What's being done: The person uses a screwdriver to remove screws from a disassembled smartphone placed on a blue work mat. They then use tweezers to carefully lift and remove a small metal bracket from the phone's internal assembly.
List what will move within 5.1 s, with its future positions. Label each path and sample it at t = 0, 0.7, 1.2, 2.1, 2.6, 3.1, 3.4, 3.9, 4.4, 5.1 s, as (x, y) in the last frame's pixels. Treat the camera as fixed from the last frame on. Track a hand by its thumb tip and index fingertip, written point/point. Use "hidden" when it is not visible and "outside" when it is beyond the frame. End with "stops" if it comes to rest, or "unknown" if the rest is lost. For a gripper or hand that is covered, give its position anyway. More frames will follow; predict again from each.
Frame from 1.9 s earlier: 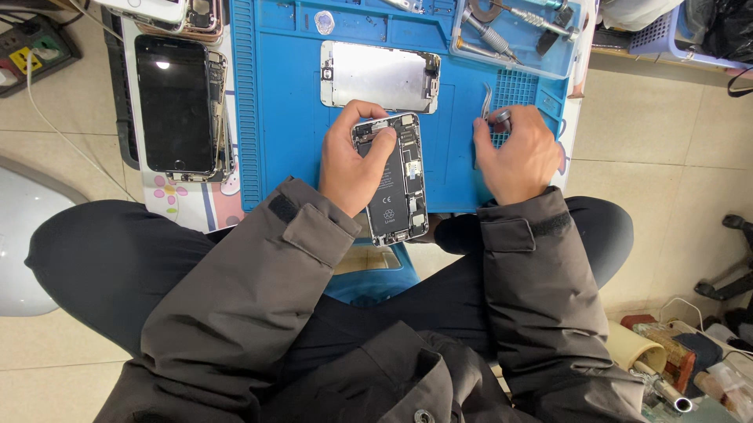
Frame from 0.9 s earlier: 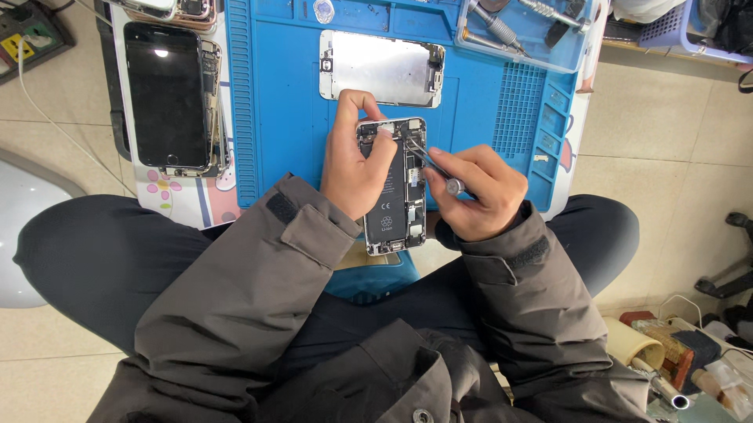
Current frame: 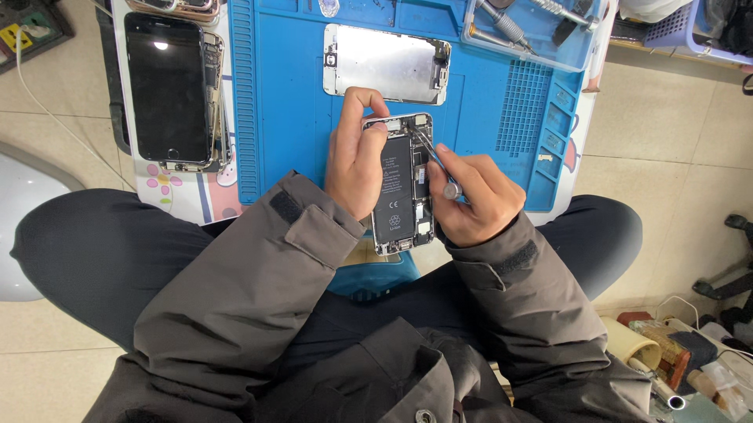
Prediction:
open phone chassis with black battery: (400, 183) (395, 182) (397, 186) (407, 216) (407, 216) (422, 155) (407, 125) stops
curved metal tweezers: (439, 162) (443, 168) (451, 177) (460, 220) (458, 222) (474, 167) (468, 165) (463, 170) stops
silver precision screwdriver: (453, 192) (462, 186) (466, 177) (474, 216) (472, 218) (484, 169) (483, 167) stops
left hand: (380, 133)/(384, 127) (396, 127)/(379, 121) (397, 125)/(376, 119) (388, 151)/(403, 142) (392, 148)/(407, 144) (411, 123)/(424, 94) (389, 109)/(372, 69) (394, 112)/(391, 68) (392, 109)/(390, 70) (393, 112)/(394, 77)
right hand: (435, 162)/(435, 149) (431, 164)/(436, 149) (425, 174)/(429, 183) (419, 245)/(448, 235) (420, 248)/(450, 241) (448, 157)/(449, 187) (448, 164)/(435, 167) (436, 168)/(433, 175) stops

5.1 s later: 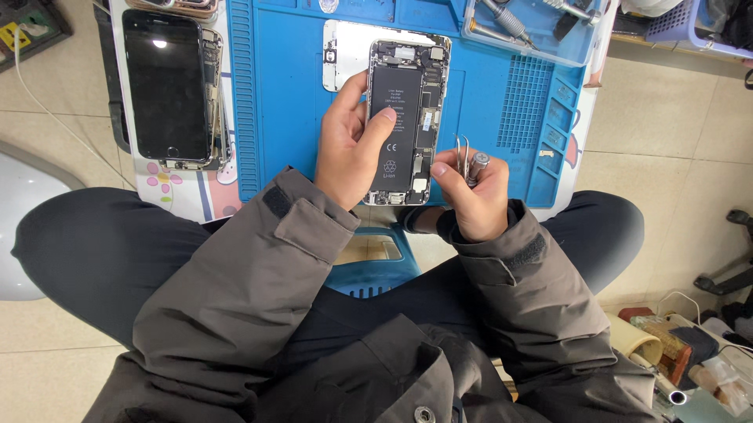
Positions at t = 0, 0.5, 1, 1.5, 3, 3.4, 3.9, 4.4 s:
open phone chassis with black battery: (406, 121) (405, 122) (405, 123) (404, 123) (402, 123) (403, 124) (381, 116) (367, 98)
curved metal tweezers: (464, 165) (462, 164) (462, 165) (462, 164) (459, 163) (460, 162) (456, 156) (448, 167)
left hand: (393, 108)/(393, 72) (392, 110)/(394, 76) (391, 109)/(394, 77) (391, 109)/(394, 77) (390, 109)/(392, 76) (389, 109)/(395, 79) (369, 98)/(363, 67) (344, 97)/(326, 61)
right hand: (438, 165)/(436, 173) (437, 165)/(436, 173) (436, 166)/(435, 174) (437, 166)/(436, 174) (434, 166)/(433, 174) (441, 162)/(435, 175) (461, 160)/(445, 144) (433, 160)/(448, 162)

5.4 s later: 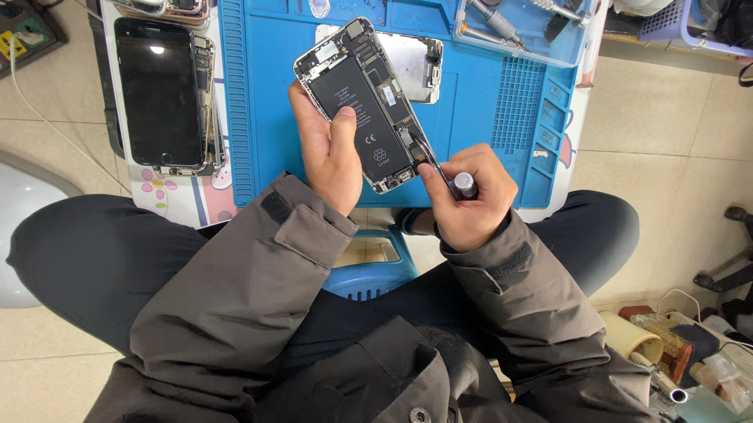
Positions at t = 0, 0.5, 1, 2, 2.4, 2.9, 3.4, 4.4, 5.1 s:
open phone chassis with black battery: (362, 105) (363, 105) (367, 107) (371, 113) (371, 113) (367, 112) (367, 115) (378, 114) (402, 109)
curved metal tweezers: (439, 170) (434, 180) (435, 178) (438, 163) (440, 174) (445, 161) (459, 173) (457, 161) (485, 147)
silver precision screwdriver: (466, 186) (450, 213) (464, 203) (480, 177) (468, 195) (477, 182) (471, 175) (468, 166) (495, 155)
left hand: (344, 107)/(325, 68) (335, 122)/(315, 79) (336, 112)/(329, 72) (406, 128)/(353, 66) (406, 127)/(345, 64) (409, 130)/(346, 65) (410, 131)/(348, 74) (391, 113)/(324, 71) (364, 82)/(376, 80)
right hand: (424, 164)/(446, 175) (428, 176)/(440, 185) (426, 172)/(441, 182) (432, 165)/(446, 176) (426, 167)/(442, 179) (439, 164)/(455, 173) (422, 169)/(418, 166) (433, 160)/(426, 167) (457, 144)/(452, 143)

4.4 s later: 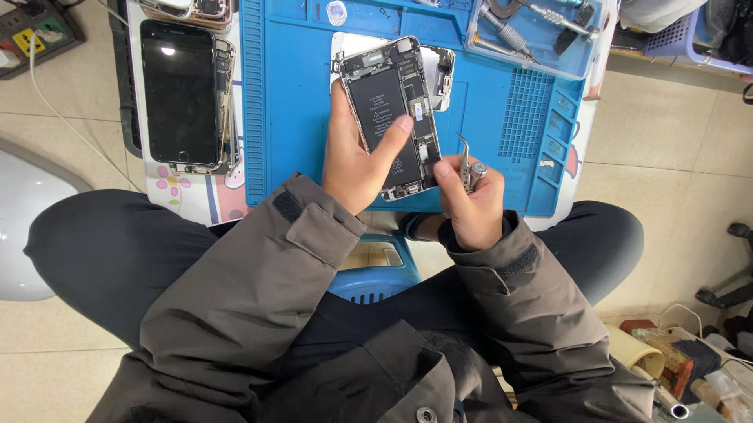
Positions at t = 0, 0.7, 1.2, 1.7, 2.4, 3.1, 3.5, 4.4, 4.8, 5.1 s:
open phone chassis with black battery: (391, 120) (415, 115) (396, 127) (344, 121) (289, 118) stops
white screen assembly with metal backplate: (392, 72) (392, 72) (392, 72) (392, 72) (392, 72) (392, 72) (392, 72) (393, 116) (392, 128) (384, 130)
curved metal tweezers: (466, 168) (493, 155) (465, 167) (453, 178) (498, 121) (496, 139) stops
silver precision screwdriver: (476, 173) (503, 163) (477, 171) (464, 179) (510, 130) (591, 153) (670, 156) (600, 173) (592, 171) (592, 171)
left hand: (404, 119)/(340, 77) (381, 88)/(391, 86) (369, 86)/(364, 61) (380, 109)/(340, 43) (326, 96)/(274, 36) (330, 97)/(278, 38) (339, 100)/(301, 38) (413, 160)/(404, 137) (411, 160)/(412, 128) (408, 158)/(415, 116)
right hand: (443, 166)/(435, 172) (467, 151)/(462, 150) (437, 163)/(434, 171) (429, 177)/(420, 159) (494, 120)/(501, 126) (588, 123)/(560, 115) (742, 157)/(649, 128) (569, 172)/(574, 171) stops

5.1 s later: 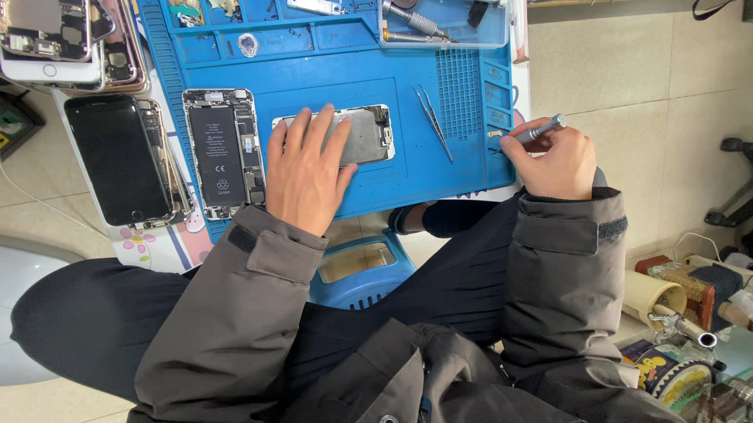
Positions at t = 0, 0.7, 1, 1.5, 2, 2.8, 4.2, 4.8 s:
curved metal tweezers: (435, 125) (435, 125) (435, 125) (435, 125) (435, 125) (484, 156) (465, 159) (427, 171)
silver precision screwdriver: (532, 133) (547, 109) (509, 41) (459, 3) (450, 20) stops
left hand: (353, 163)/(347, 123) (359, 171)/(356, 134) (375, 178)/(376, 132) (354, 163)/(379, 135) (348, 158)/(362, 121) (348, 159)/(364, 134) (357, 161)/(363, 132) (359, 148)/(368, 142)
right hand: (509, 141)/(513, 139) (519, 103)/(518, 99) (490, 38)/(509, 25) (448, 7)/outside (425, 89)/(444, 79) (465, 148)/(474, 135) (439, 148)/(441, 147) (390, 162)/(393, 160)

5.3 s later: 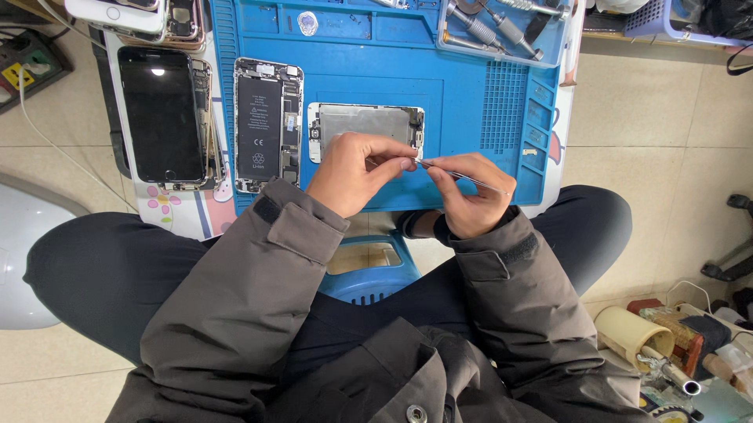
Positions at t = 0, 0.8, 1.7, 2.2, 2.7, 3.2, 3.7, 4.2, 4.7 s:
curved metal tweezers: (466, 176) (488, 181) (480, 179) (480, 177) (490, 161) (481, 145) (472, 144) (476, 139) (476, 137)
left hand: (406, 160)/(419, 151) (419, 155)/(430, 156) (421, 166)/(423, 170) (419, 166)/(424, 169) (414, 160)/(419, 142) (417, 178)/(422, 141) stops
right hand: (427, 164)/(431, 163) (453, 170)/(455, 166) (444, 168)/(445, 168) (444, 169)/(444, 168) (457, 150)/(455, 148) (447, 134)/(449, 133) (444, 134)/(447, 131) (450, 131)/(449, 127) (451, 131)/(447, 127)

